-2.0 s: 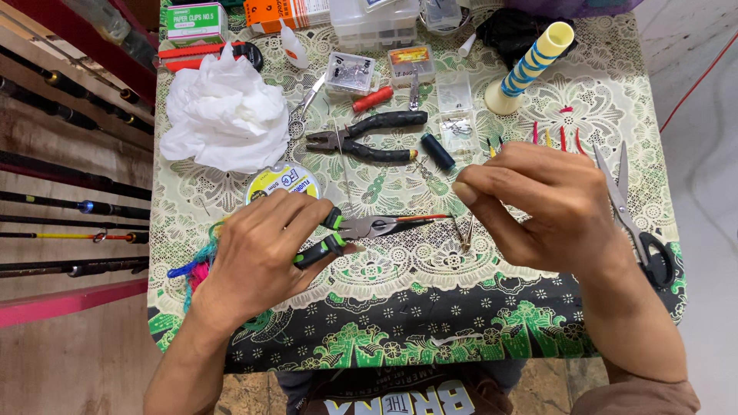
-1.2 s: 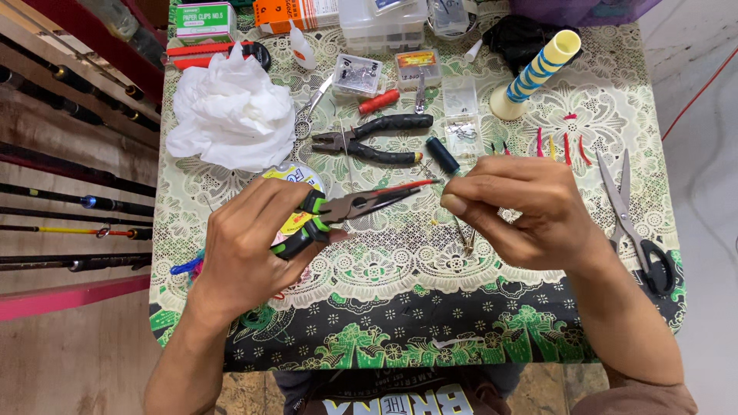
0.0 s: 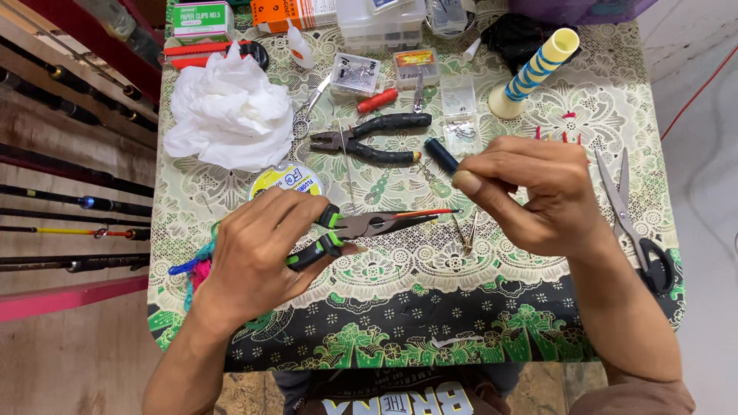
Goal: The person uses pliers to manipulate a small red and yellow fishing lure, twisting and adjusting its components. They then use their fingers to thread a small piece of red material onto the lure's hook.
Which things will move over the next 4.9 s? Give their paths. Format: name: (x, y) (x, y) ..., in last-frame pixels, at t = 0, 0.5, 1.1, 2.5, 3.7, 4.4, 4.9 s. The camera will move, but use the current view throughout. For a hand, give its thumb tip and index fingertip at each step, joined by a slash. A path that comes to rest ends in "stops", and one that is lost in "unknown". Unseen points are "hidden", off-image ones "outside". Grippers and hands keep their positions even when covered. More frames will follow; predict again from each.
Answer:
green and black needle-nose pliers: (348, 227) (332, 208) (352, 221) (356, 226) (357, 220) (358, 229) (352, 218)
small red fishing lure: (432, 212) (413, 178) (428, 205) (434, 212) (435, 201) (440, 218) (433, 196)
left hand: (352, 248)/(323, 209) (345, 230)/(307, 196) (358, 237)/(327, 207) (360, 242)/(333, 212) (362, 235)/(334, 206) (365, 250)/(336, 213) (360, 239)/(330, 202)
right hand: (456, 181)/(452, 175) (434, 210)/(431, 207) (465, 195)/(467, 199) (471, 204)/(472, 208) (465, 229)/(468, 230) (461, 195)/(459, 201) (452, 233)/(454, 234)

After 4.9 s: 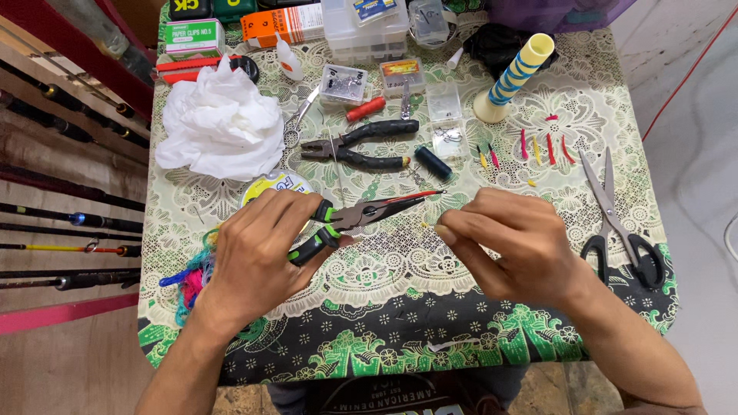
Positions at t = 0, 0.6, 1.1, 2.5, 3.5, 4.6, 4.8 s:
green and black needle-nose pliers: (341, 219) (351, 234) (340, 224) (338, 219) (345, 233) (351, 235) (343, 231)
small red fishing lure: (420, 195) (432, 221) (422, 201) (420, 195) (428, 219) (432, 221) (424, 215)
left hand: (349, 240)/(319, 204) (352, 250)/(327, 221) (348, 245)/(316, 208) (347, 241)/(313, 207) (349, 255)/(324, 218) (347, 252)/(326, 218) (350, 252)/(320, 215)
right hand: (439, 229)/(441, 229) (453, 191)/(452, 190) (439, 214)/(438, 219) (436, 226)/(433, 230) (445, 195)/(443, 199) (451, 181)/(451, 182) (446, 190)/(443, 200)

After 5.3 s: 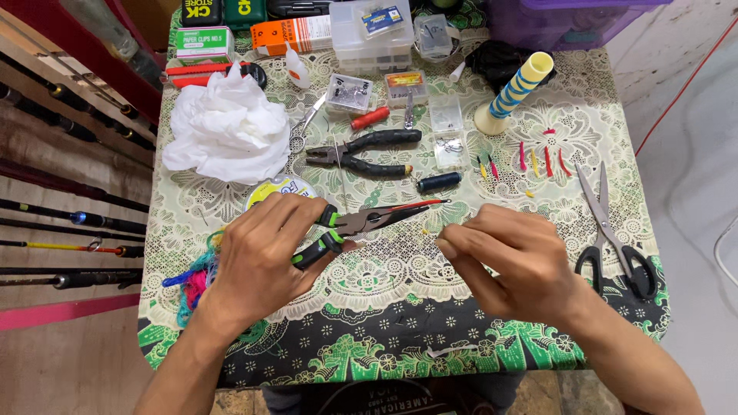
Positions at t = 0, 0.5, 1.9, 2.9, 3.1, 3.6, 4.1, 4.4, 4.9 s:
green and black needle-nose pliers: (346, 225) (353, 239) (352, 239) (351, 235) (349, 237) (341, 221) (349, 229) (352, 239) (347, 228)
small red fishing lure: (426, 203) (435, 228) (432, 227) (430, 222) (430, 224) (420, 198) (427, 212) (432, 227) (427, 209)
left hand: (356, 244)/(323, 210) (359, 258)/(330, 223) (361, 261)/(330, 225) (353, 256)/(328, 219) (350, 258)/(327, 219) (350, 245)/(318, 205) (354, 246)/(325, 216) (360, 261)/(331, 224) (354, 250)/(326, 213)
right hand: (441, 244)/(440, 240) (457, 192)/(456, 193) (450, 198)/(445, 202) (458, 194)/(459, 198) (453, 186)/(446, 191) (435, 236)/(431, 237) (460, 206)/(464, 211) (453, 185)/(449, 186) (440, 219)/(429, 222)

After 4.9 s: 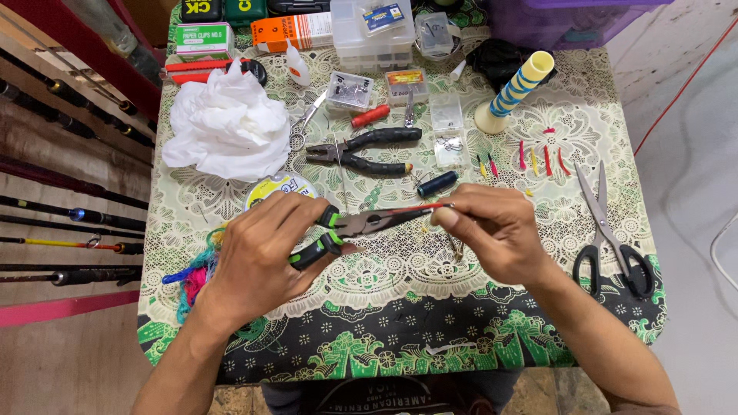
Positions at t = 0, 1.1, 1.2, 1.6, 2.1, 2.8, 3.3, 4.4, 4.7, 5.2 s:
small red fishing lure: (427, 206) (432, 221) (426, 214) (421, 199) (435, 227) (421, 198) (435, 222) (424, 199) (432, 216) (430, 217)
right hand: (440, 217)/(429, 220) (446, 192)/(439, 197) (447, 204)/(437, 212) (440, 246)/(438, 243) (461, 187)/(462, 192) (437, 239)/(435, 240) (460, 200)/(462, 201) (441, 231)/(445, 235) (458, 202)/(458, 204) (442, 197)/(437, 204)

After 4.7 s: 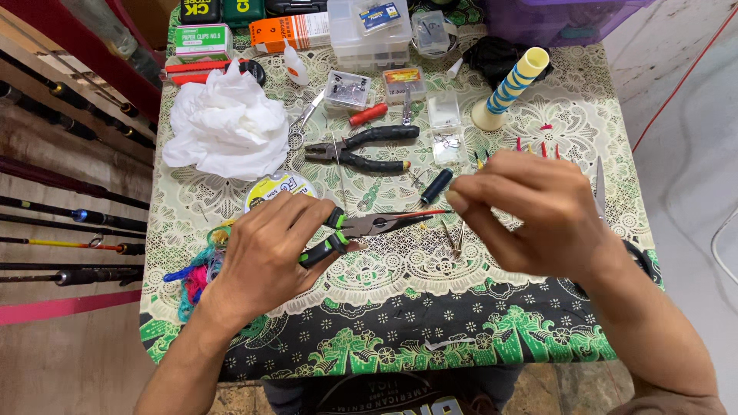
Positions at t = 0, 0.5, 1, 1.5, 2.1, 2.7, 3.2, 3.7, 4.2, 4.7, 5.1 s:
green and black needle-nose pliers: (354, 227) (346, 227) (339, 213) (352, 228) (342, 215) (353, 233) (346, 226) (347, 223) (349, 233) (345, 221) (347, 226)
small red fishing lure: (429, 212) (426, 213) (412, 189) (429, 212) (418, 193) (432, 220) (425, 210) (422, 207) (428, 222) (420, 204) (422, 210)
dark blue thread spool: (436, 187) (436, 187) (436, 187) (428, 186) (419, 185) stops
left hand: (354, 244)/(331, 213) (354, 250)/(326, 211) (348, 233)/(315, 199) (354, 245)/(328, 211) (348, 234)/(318, 202) (351, 249)/(331, 215) (352, 247)/(324, 211) (348, 241)/(323, 210) (353, 252)/(327, 221) (346, 238)/(320, 207) (348, 243)/(323, 211)
right hand: (453, 196)/(453, 199) (438, 192)/(433, 200) (428, 228)/(429, 230) (454, 177)/(455, 185) (429, 228)/(424, 230) (453, 188)/(455, 194) (438, 209)/(430, 207) (454, 225)/(454, 230) (444, 192)/(440, 196) (432, 234)/(428, 232) (457, 213)/(457, 220)

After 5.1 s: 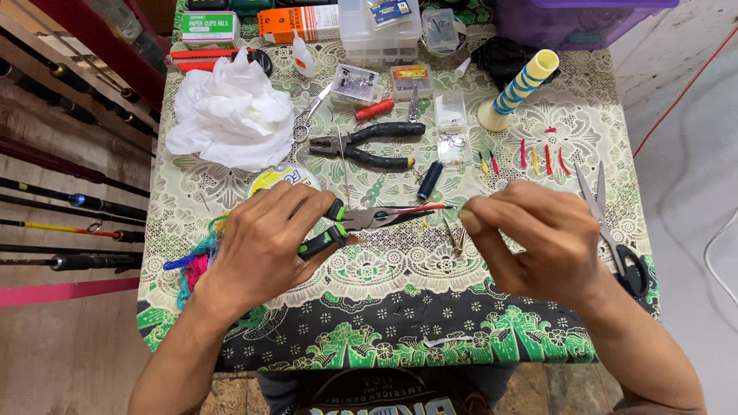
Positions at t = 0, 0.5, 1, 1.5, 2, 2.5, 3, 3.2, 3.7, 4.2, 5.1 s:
dark blue thread spool: (429, 181) (429, 181) (429, 181) (416, 175) stops
right hand: (465, 211)/(466, 218) (452, 197)/(449, 197) (449, 232)/(449, 234) (464, 193)/(463, 199) (446, 199)/(438, 206) (438, 231)/(433, 231) (462, 222)/(461, 230) (469, 193)/(467, 202) (452, 180)/(452, 185) (436, 207)/(424, 212) (457, 199)/(461, 203)

